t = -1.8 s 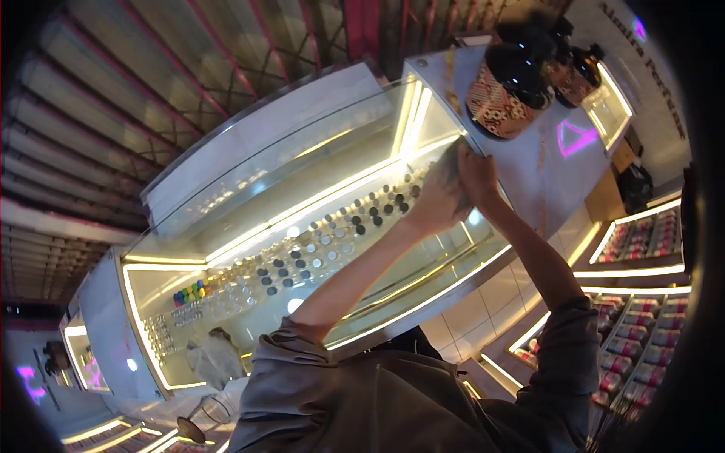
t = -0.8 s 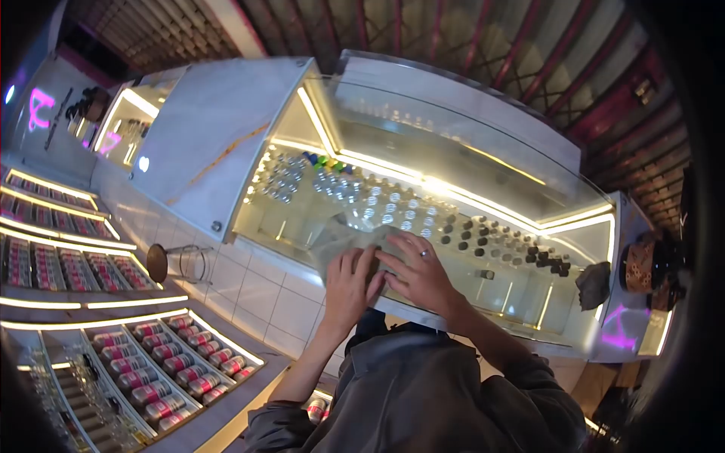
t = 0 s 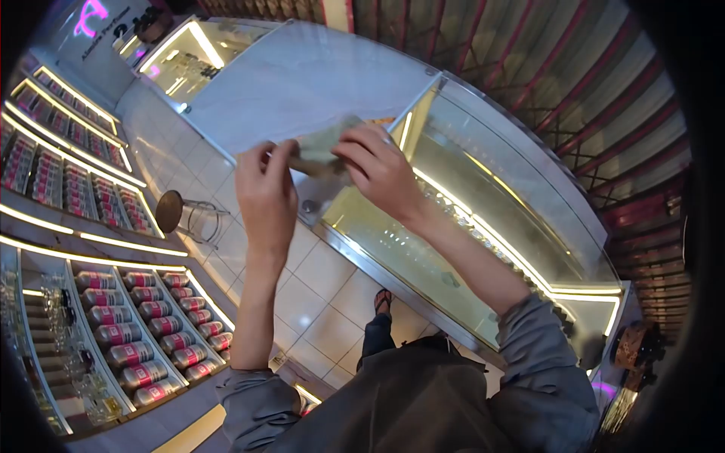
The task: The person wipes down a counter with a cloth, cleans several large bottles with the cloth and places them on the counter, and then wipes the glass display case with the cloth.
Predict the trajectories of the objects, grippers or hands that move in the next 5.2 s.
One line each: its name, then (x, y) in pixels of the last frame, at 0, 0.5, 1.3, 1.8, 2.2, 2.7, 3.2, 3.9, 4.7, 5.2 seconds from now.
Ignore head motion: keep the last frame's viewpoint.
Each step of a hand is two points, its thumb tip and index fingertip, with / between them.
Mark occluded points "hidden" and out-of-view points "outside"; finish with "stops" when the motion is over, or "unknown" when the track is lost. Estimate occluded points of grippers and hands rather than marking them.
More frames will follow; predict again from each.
dark grey-green cloth: (591, 349) (591, 349) (591, 349) (571, 363) (575, 360) (574, 351) (542, 304) (375, 215) (378, 227) (379, 233)
light green cloth: (322, 149) (286, 154) (281, 193) stops
left hand: (294, 171)/(295, 149) (313, 175)/(311, 157) (561, 332)/(572, 330) (559, 365)/(563, 365) (563, 365)/(566, 366) (559, 364)/(558, 362) (524, 325)/(522, 323) (372, 250)/(372, 249) (368, 234)/(366, 206) (365, 241)/(362, 212)
right hand: (349, 162)/(341, 152) (327, 178)/(324, 165) (569, 341)/(576, 337) (575, 351)/(581, 347) (572, 350)/(581, 347) (563, 344)/(579, 336) (525, 300)/(545, 281) (358, 218)/(365, 186) (367, 203)/(373, 192) (370, 209)/(376, 210)

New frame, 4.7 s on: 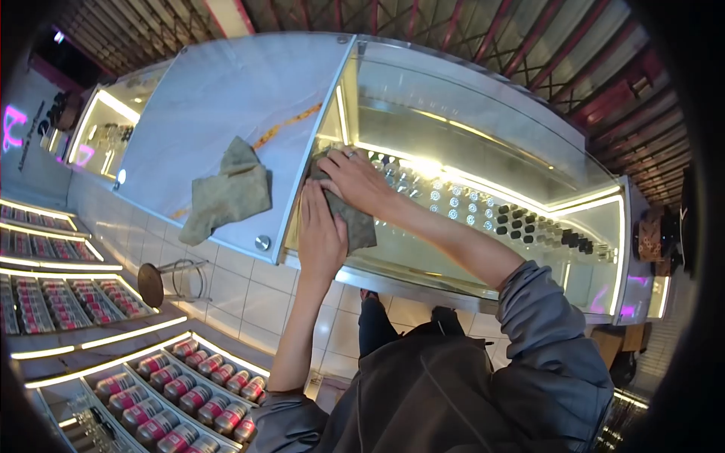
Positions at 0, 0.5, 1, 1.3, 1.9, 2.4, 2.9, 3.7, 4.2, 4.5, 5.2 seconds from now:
dark grey-green cloth: (344, 206) (355, 210) (437, 215) (511, 235) (596, 290) (611, 307) (606, 300) (606, 299) (604, 309) (602, 310) (554, 292)
left hand: (337, 218)/(321, 188) (337, 226)/(321, 195) (409, 226)/(405, 192) (481, 241)/(483, 209) (580, 297)/(589, 277) (589, 318)/(598, 302) (582, 310)/(587, 307) (582, 306)/(586, 305) (586, 314)/(587, 312) (587, 315)/(585, 312) (531, 312)/(526, 310)
right hand: (322, 184)/(325, 169) (328, 189)/(335, 187) (414, 187)/(420, 189) (490, 209)/(494, 209) (586, 281)/(589, 281) (603, 303)/(608, 300) (595, 296)/(602, 285) (593, 296)/(602, 284) (589, 300)/(599, 290) (585, 301)/(596, 290) (526, 290)/(539, 264)

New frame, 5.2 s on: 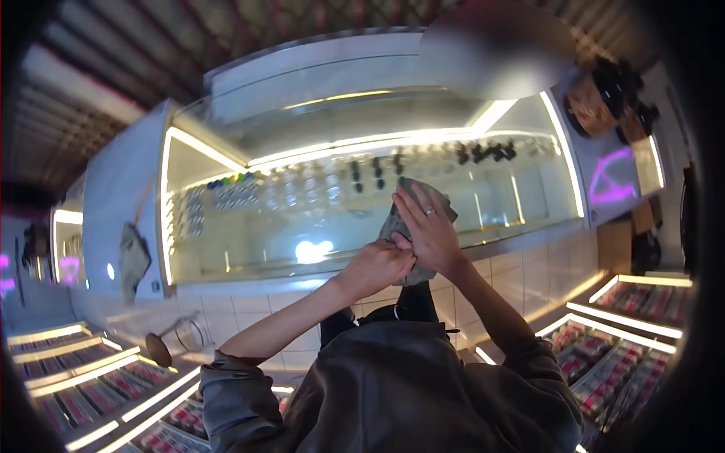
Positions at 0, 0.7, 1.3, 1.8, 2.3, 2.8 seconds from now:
dark grey-green cloth: (412, 229) (183, 295) (191, 383) (152, 369) (111, 365) (67, 328)
left hand: (409, 259)/(401, 258) (186, 318)/(189, 320) (179, 375)/(185, 376) (145, 365)/(143, 363) (110, 355)/(104, 344) (69, 333)/(68, 328)
right hand: (396, 234)/(398, 197) (178, 299)/(163, 280) (192, 376)/(193, 378) (142, 367)/(144, 363) (88, 362)/(94, 361) (52, 311)/(58, 308)

